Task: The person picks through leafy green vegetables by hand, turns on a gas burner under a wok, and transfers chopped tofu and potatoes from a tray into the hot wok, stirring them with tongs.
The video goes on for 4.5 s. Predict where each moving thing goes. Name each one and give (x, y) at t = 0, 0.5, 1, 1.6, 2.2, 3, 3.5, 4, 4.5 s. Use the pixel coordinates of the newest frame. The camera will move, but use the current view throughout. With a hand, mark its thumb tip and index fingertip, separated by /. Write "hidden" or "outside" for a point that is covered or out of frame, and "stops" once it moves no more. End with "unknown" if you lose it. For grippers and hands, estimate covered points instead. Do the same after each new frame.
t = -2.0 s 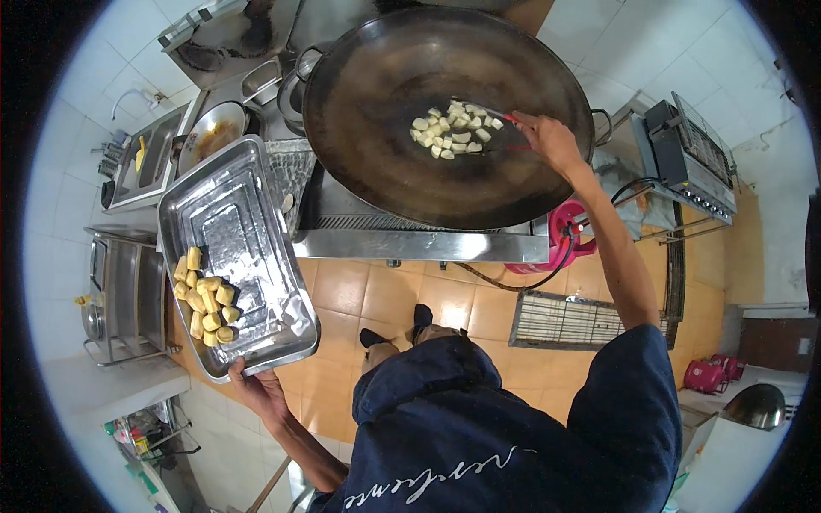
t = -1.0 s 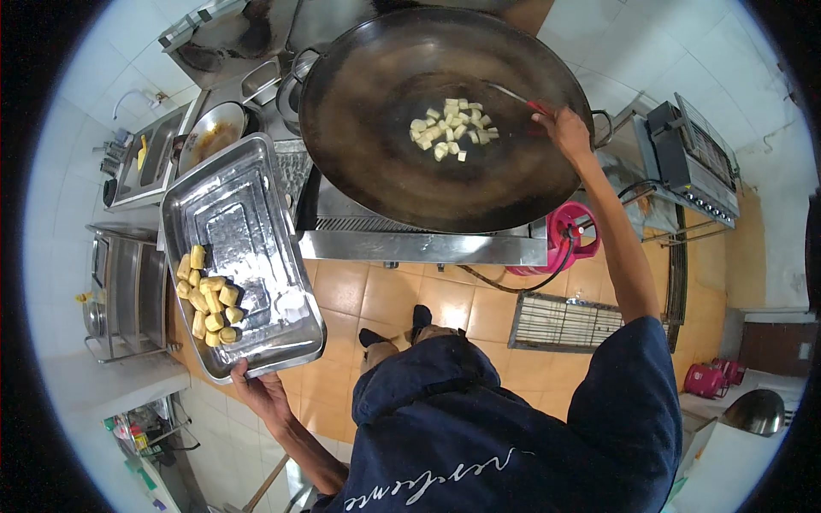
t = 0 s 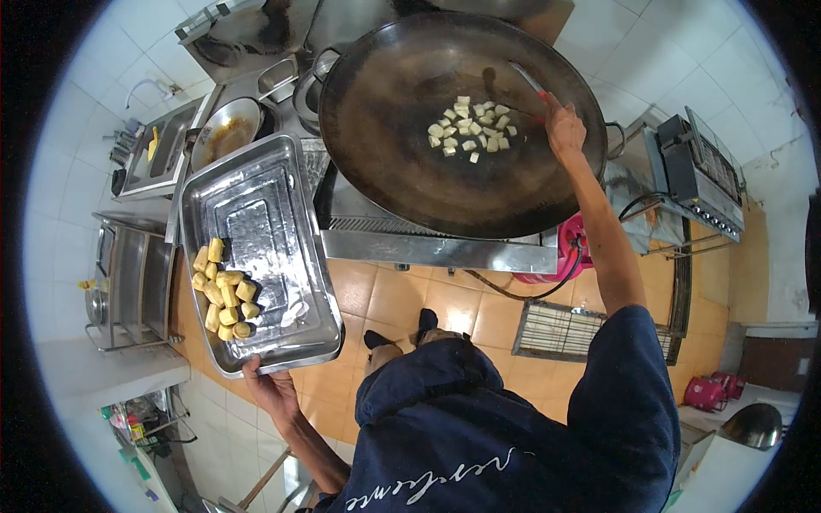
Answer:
large steel tray of yellow chunks: (260, 256) (262, 256) (264, 256) (265, 250) (239, 274) (200, 344) (205, 342) (221, 332) (256, 322)
red-handled metal tongs: (532, 97) (530, 96) (523, 107) (529, 107) (523, 102) (363, 270) (377, 252) (364, 218) (364, 180)
right hand: (546, 107)/(546, 95) (541, 105)/(543, 92) (537, 111)/(540, 102) (547, 111)/(547, 99) (536, 129)/(541, 109) (345, 342)/(346, 323) (353, 299)/(364, 285) (347, 267)/(357, 252) (377, 301)/(379, 292)

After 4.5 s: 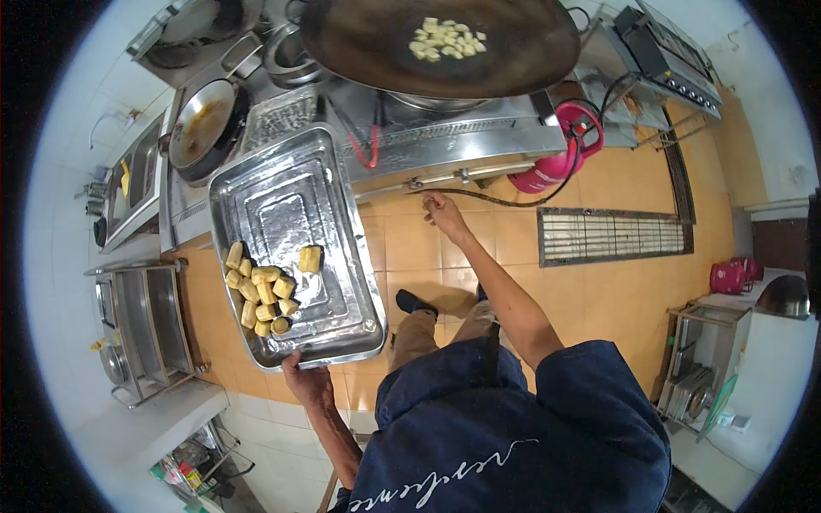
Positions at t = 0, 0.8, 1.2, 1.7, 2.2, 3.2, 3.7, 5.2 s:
large steel tray of yellow chunks: (295, 249) (463, 202) (479, 186) (488, 181) (490, 179) (477, 178) (463, 184) (458, 182)
metal gas valve handle: (463, 176) (463, 176) (463, 176) (474, 170) (475, 170) (488, 163) stops
left hand: (295, 353)/(293, 334) (490, 279)/(471, 266) (514, 251)/(497, 242) (528, 241)/(510, 228) (531, 236)/(514, 227) (520, 239)/(503, 228) (509, 245)/(491, 236) (501, 237)/(485, 231)
right hand: (425, 200)/(422, 194) (517, 178)/(513, 173) (505, 169)/(506, 162) (503, 168)/(503, 166) (502, 167)/(496, 163) (501, 168)/(499, 162) (472, 166)/(467, 167) (463, 155)/(458, 157)

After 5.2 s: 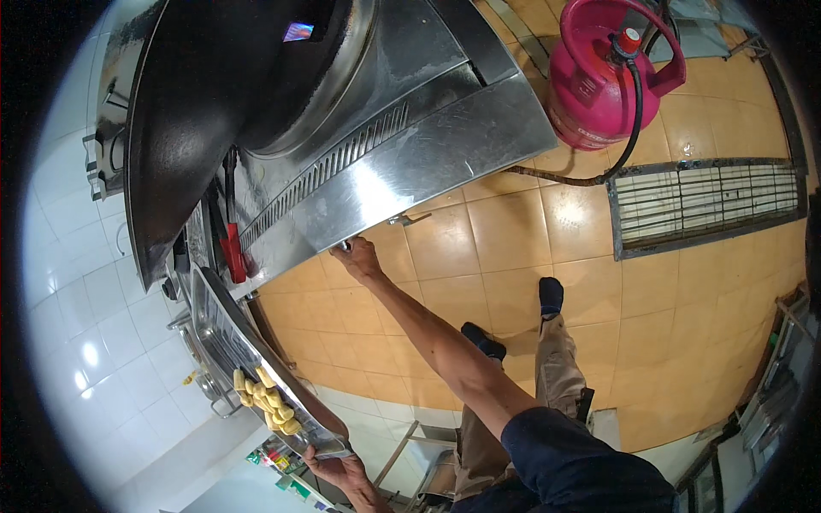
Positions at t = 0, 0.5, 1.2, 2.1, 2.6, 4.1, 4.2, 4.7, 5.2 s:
large steel tray of yellow chunks: (263, 367) (262, 366) (261, 367) (257, 370) (258, 369) (227, 422) (229, 435) (252, 492) (278, 505)
metal gas valve handle: (344, 246) (345, 244) (345, 245) (345, 246) (342, 243) (352, 275) stops
left hand: (308, 449)/(304, 427) (309, 448)/(305, 424) (308, 448)/(303, 424) (307, 452)/(302, 428) (310, 453)/(305, 426) (281, 503)/(275, 481) (281, 511)/(275, 491) outside outside
right hand: (329, 248)/(337, 242) (329, 244)/(338, 240) (331, 245)/(340, 244) (327, 246)/(337, 240) (328, 245)/(337, 237) (349, 354)/(363, 328) (347, 383)/(363, 358) (321, 490)/(328, 471) outside/(298, 501)

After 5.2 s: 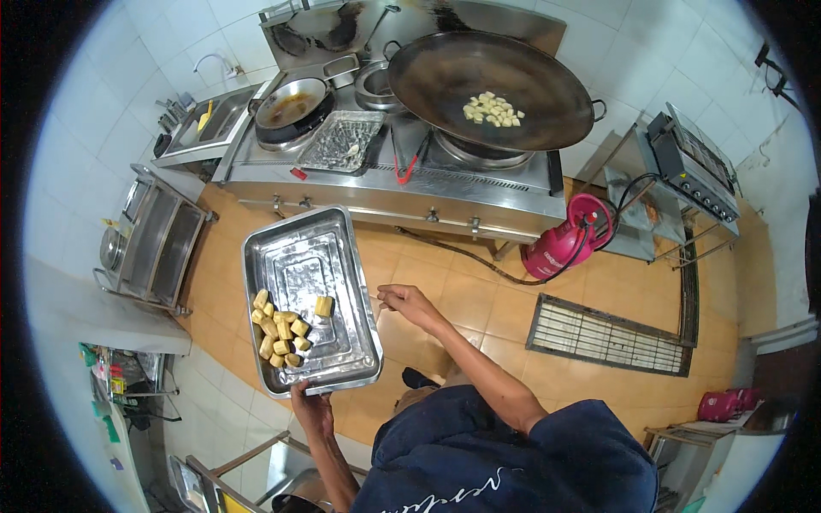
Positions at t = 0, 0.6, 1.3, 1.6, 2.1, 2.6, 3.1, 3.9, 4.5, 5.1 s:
large steel tray of yellow chunks: (310, 301) (297, 339) (294, 488) outside outside outside outside outside outside outside
left hand: (303, 384)/(302, 369) (312, 414)/(312, 402) outside/(340, 511) outside outside outside outside outside outside outside
right hand: (384, 295)/(379, 289) (343, 291)/(337, 296) (305, 462)/(303, 455) outside/(305, 512) outside outside outside outside outside outside

